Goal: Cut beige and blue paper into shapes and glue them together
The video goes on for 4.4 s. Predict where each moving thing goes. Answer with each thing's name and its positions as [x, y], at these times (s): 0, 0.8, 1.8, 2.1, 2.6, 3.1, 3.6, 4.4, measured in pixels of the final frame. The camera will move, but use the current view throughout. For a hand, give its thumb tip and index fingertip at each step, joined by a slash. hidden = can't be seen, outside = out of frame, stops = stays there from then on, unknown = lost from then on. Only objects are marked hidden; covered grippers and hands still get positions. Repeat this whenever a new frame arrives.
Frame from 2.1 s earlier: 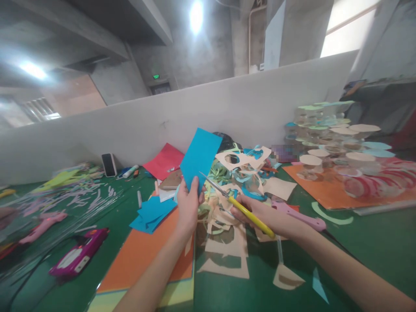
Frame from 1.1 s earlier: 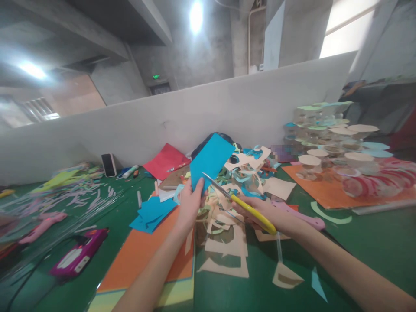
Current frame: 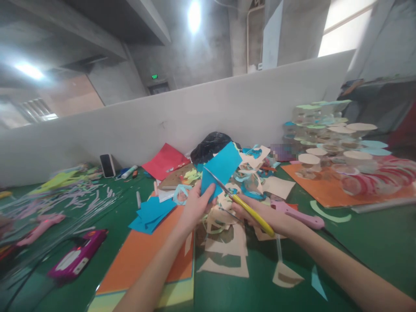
yellow and red scissors: [238, 200] [241, 202] [244, 192] [245, 192] [245, 191] [250, 188] [253, 186] [250, 192]
blue paper sheet: [222, 168] [228, 173] [257, 190] stops
small blue paper piece: hidden hidden [225, 197] [226, 201] [229, 199] [223, 193] [159, 186] [153, 207]
left hand: [216, 182]/[211, 189] [222, 189]/[218, 199] [236, 208]/[228, 192] [239, 213]/[231, 195] [236, 208]/[233, 190] [225, 192]/[221, 186] [159, 187]/[149, 181] [149, 205]/[143, 200]
right hand: [227, 207]/[235, 211] [226, 206]/[234, 213] [228, 203]/[242, 207] unknown

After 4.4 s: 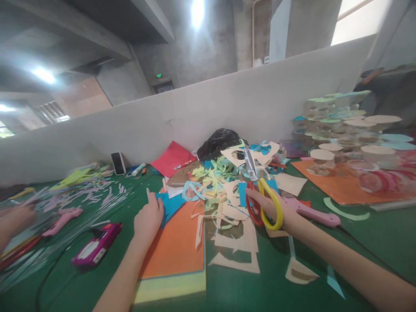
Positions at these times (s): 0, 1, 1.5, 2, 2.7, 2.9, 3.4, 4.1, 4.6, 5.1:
yellow and red scissors: [260, 187] [323, 158] [303, 166] [290, 171] [273, 175] [260, 184] [257, 189] [257, 184] [263, 177] [259, 179]
blue paper sheet: [255, 192] [255, 192] [265, 195] [244, 180] [228, 168] [238, 175] [236, 175] [237, 175] [236, 179] [237, 180]
left hand: [160, 200]/[154, 195] [198, 196]/[200, 189] [259, 202]/[253, 181] [232, 178]/[231, 178] [229, 175]/[222, 177] [236, 179]/[231, 182] [233, 180]/[227, 182] [238, 185]/[236, 185] [236, 183]/[234, 181] [235, 179]/[235, 180]
right hand: [242, 189]/[255, 207] [302, 144]/[301, 158] [282, 154]/[280, 168] [264, 167]/[272, 169] [250, 187]/[254, 178] [245, 189]/[252, 180] [241, 195]/[246, 181] [245, 188]/[252, 182] [250, 181]/[257, 180] [248, 183]/[255, 178]

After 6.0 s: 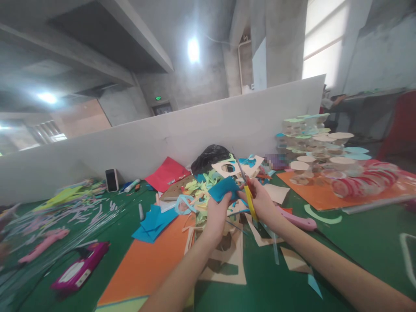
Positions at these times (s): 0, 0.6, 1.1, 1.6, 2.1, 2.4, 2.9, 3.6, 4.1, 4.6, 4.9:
yellow and red scissors: [247, 189] [246, 189] [248, 187] [247, 190] [239, 202] [237, 207] [240, 201] stops
blue paper sheet: [224, 190] [222, 188] [222, 185] [212, 184] [200, 179] [196, 179] [204, 178] [202, 176] [209, 176] stops
left hand: [232, 191]/[231, 187] [231, 191]/[229, 191] [228, 189]/[224, 198] [215, 187]/[215, 191] [205, 178]/[203, 186] [200, 178]/[198, 186] [208, 179]/[206, 185] [205, 179]/[202, 185] [212, 179]/[207, 186] [214, 181]/[207, 186] [212, 185]/[207, 186]
right hand: [236, 193]/[244, 188] [235, 195]/[242, 190] [233, 193]/[243, 192] [232, 192]/[240, 197] [224, 205]/[237, 214] [222, 212]/[237, 218] [229, 203]/[244, 214] [229, 205]/[248, 213] [227, 205]/[248, 213] [227, 207]/[251, 216] [225, 206]/[252, 216]

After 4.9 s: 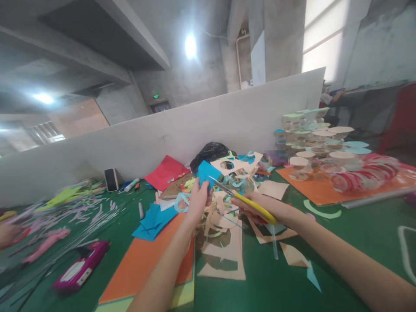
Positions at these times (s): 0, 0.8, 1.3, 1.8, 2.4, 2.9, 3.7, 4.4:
yellow and red scissors: [240, 197] [242, 198] [242, 198] [242, 198] [242, 198] [241, 197] [243, 197] [251, 187]
blue paper sheet: [208, 173] [208, 173] [208, 173] [208, 173] [216, 176] [219, 177] [225, 180] [219, 181]
left hand: [210, 183]/[205, 184] [210, 184]/[205, 185] [211, 184]/[205, 185] [211, 182]/[205, 185] [217, 185]/[211, 185] [219, 185]/[213, 190] [226, 188]/[218, 197] [235, 189]/[224, 185]
right hand: [224, 203]/[250, 212] [227, 201]/[250, 211] [227, 201]/[250, 212] [227, 203]/[251, 212] [231, 204]/[250, 213] [229, 202]/[247, 214] [229, 202]/[248, 215] [235, 178]/[245, 198]

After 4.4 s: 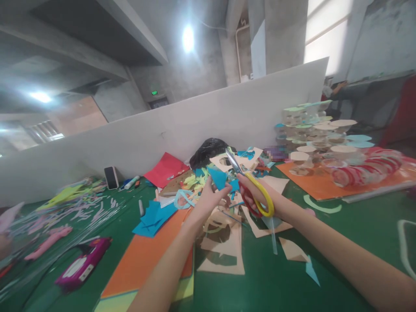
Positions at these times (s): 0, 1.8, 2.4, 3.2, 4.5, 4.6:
yellow and red scissors: [250, 183] [238, 194] [235, 191] [238, 189] [245, 183] [248, 182]
blue paper square: hidden [151, 211] [211, 189] [222, 200] [227, 199] [229, 198]
left hand: [233, 186]/[223, 181] [148, 209]/[145, 214] [207, 186]/[206, 188] [220, 196]/[217, 204] [218, 196]/[219, 209] [220, 196]/[221, 209]
right hand: [234, 175]/[244, 195] [223, 200]/[241, 207] [221, 199]/[232, 196] [221, 200]/[233, 198] [227, 189]/[236, 189] [229, 188]/[238, 188]

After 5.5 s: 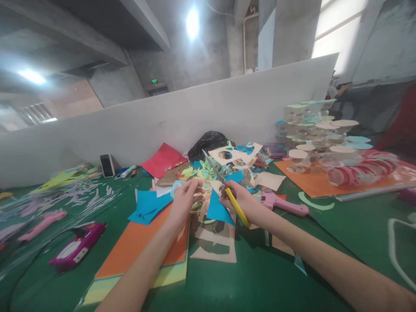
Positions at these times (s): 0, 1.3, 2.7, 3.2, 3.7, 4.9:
yellow and red scissors: [228, 192] [237, 179] [225, 209] stops
blue paper square: [218, 209] [206, 188] [208, 193] [213, 191] [210, 194] [216, 191]
left hand: [202, 178]/[205, 185] [208, 183]/[204, 186] [211, 190]/[211, 196] [213, 191]/[215, 199] [213, 190]/[215, 196] [216, 193]/[215, 205]
right hand: [219, 200]/[225, 195] [223, 188]/[227, 191] [216, 198]/[213, 200] [220, 192]/[219, 195] [219, 198]/[216, 201] [218, 190]/[218, 191]

